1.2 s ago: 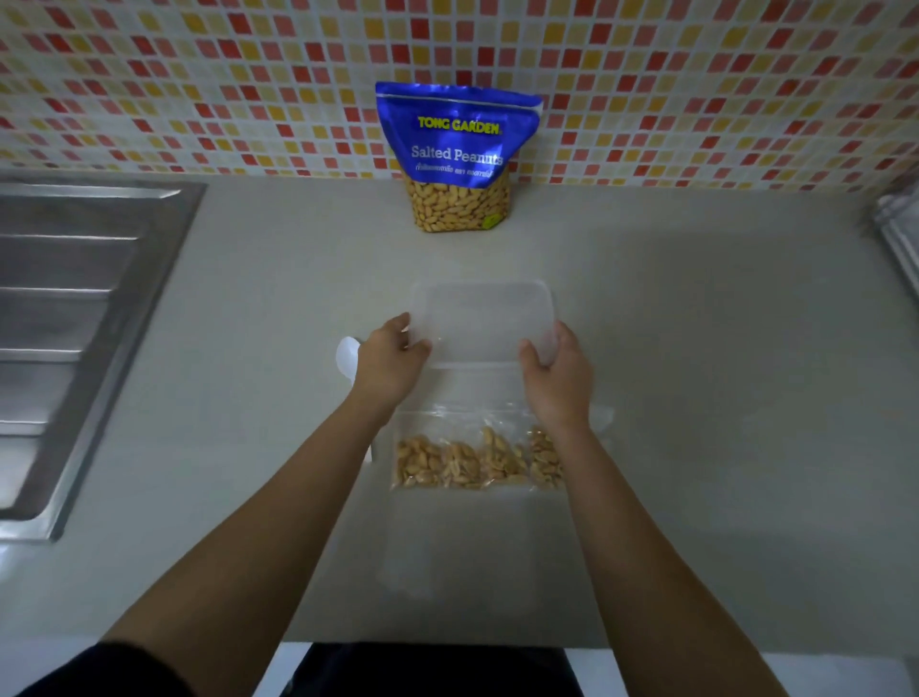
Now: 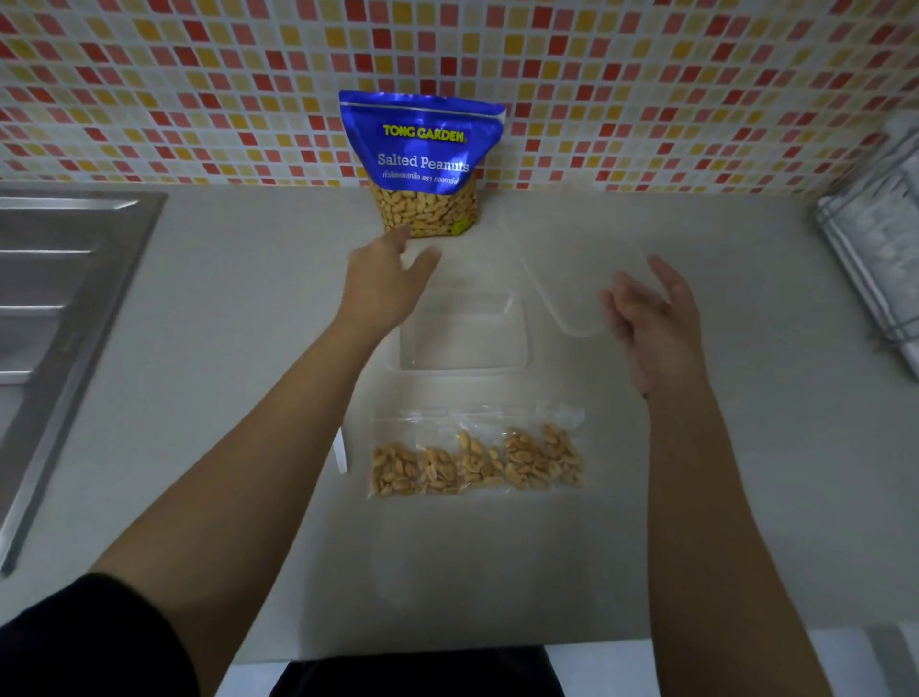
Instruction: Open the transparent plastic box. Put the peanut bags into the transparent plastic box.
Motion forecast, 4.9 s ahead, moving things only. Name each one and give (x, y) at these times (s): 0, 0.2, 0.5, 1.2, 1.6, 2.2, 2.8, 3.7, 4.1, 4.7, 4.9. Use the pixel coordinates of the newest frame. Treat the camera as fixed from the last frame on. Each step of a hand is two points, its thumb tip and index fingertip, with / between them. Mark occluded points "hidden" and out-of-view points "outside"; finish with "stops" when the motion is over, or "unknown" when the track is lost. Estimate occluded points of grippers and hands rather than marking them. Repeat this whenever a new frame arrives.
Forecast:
transparent plastic lid: (577, 266) (583, 311) (572, 324) stops
small clear bag of peanuts: (561, 447) (561, 447) (561, 447) (569, 448) (516, 329) (465, 350) (482, 345) stops
small clear bag of peanuts: (524, 451) (524, 451) (524, 451) (524, 451) (524, 451) (524, 451) (524, 451) (483, 337) (456, 347) stops
small clear bag of peanuts: (393, 461) (393, 461) (393, 461) (393, 461) (393, 461) (393, 461) (393, 461) (392, 326) (422, 348) (414, 343) (414, 343)
left hand: (431, 264)/(404, 249) (399, 338)/(379, 329) (379, 346)/(378, 343) (382, 350)/(380, 348) (383, 351)/(382, 349) (380, 352)/(380, 343) (385, 371)/(369, 351) (380, 329)/(386, 311) (406, 338)/(410, 328) (424, 425)/(408, 409) (442, 449)/(415, 416)
right hand: (613, 300)/(644, 271) (598, 339)/(637, 324) (591, 349)/(631, 331) (559, 425)/(579, 434) (507, 334)/(517, 309) (463, 350)/(455, 334) (524, 386)/(522, 369) (485, 353)/(487, 328) (461, 352)/(454, 333) (497, 427)/(499, 413) (480, 466)/(486, 444)

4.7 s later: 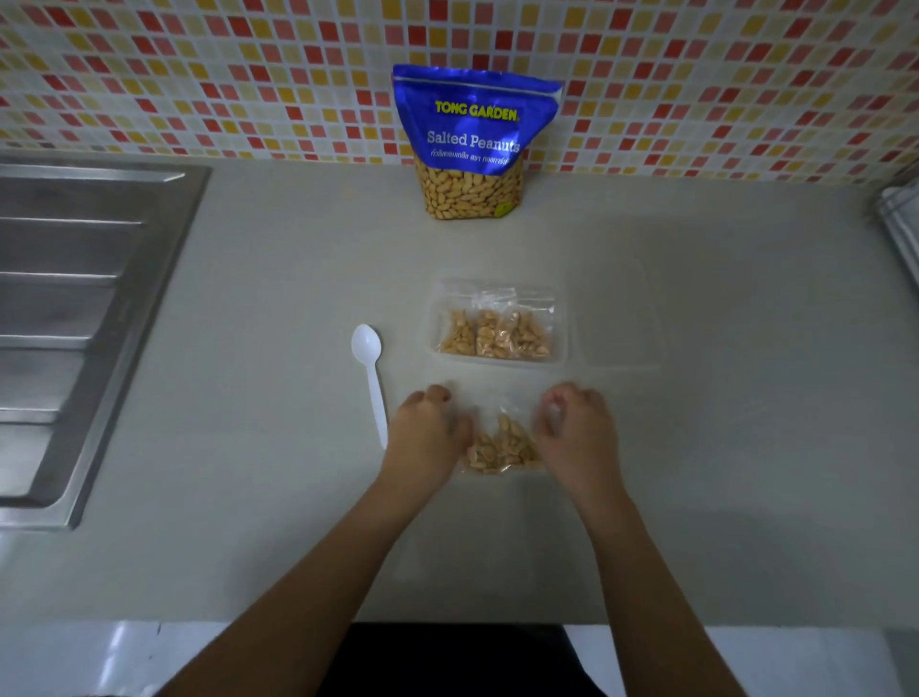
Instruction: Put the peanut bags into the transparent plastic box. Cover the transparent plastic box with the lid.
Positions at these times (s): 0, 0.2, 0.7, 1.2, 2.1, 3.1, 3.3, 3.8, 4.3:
transparent plastic lid: (617, 313) (617, 313) (617, 313) (617, 313) (615, 314) (501, 309) (498, 332) stops
small clear bag of peanuts: (481, 446) (479, 445) (476, 322) (480, 338) hidden hidden hidden hidden hidden
small clear bag of peanuts: (517, 438) (517, 438) (530, 316) (517, 339) hidden hidden hidden hidden hidden
left hand: (467, 408)/(450, 393) (483, 433)/(457, 399) (466, 312)/(463, 293) (464, 358)/(464, 347) (424, 336)/(423, 325) (424, 299)/(417, 277) (416, 327)/(413, 304) (415, 325)/(413, 313) (392, 348)/(389, 337)
right hand: (538, 414)/(541, 401) (518, 452)/(526, 430) (531, 332)/(537, 309) (518, 352)/(517, 332) (595, 360)/(664, 332) (563, 280)/(552, 284) (559, 311)/(552, 322) (556, 314)/(562, 300) (559, 312)/(565, 298)

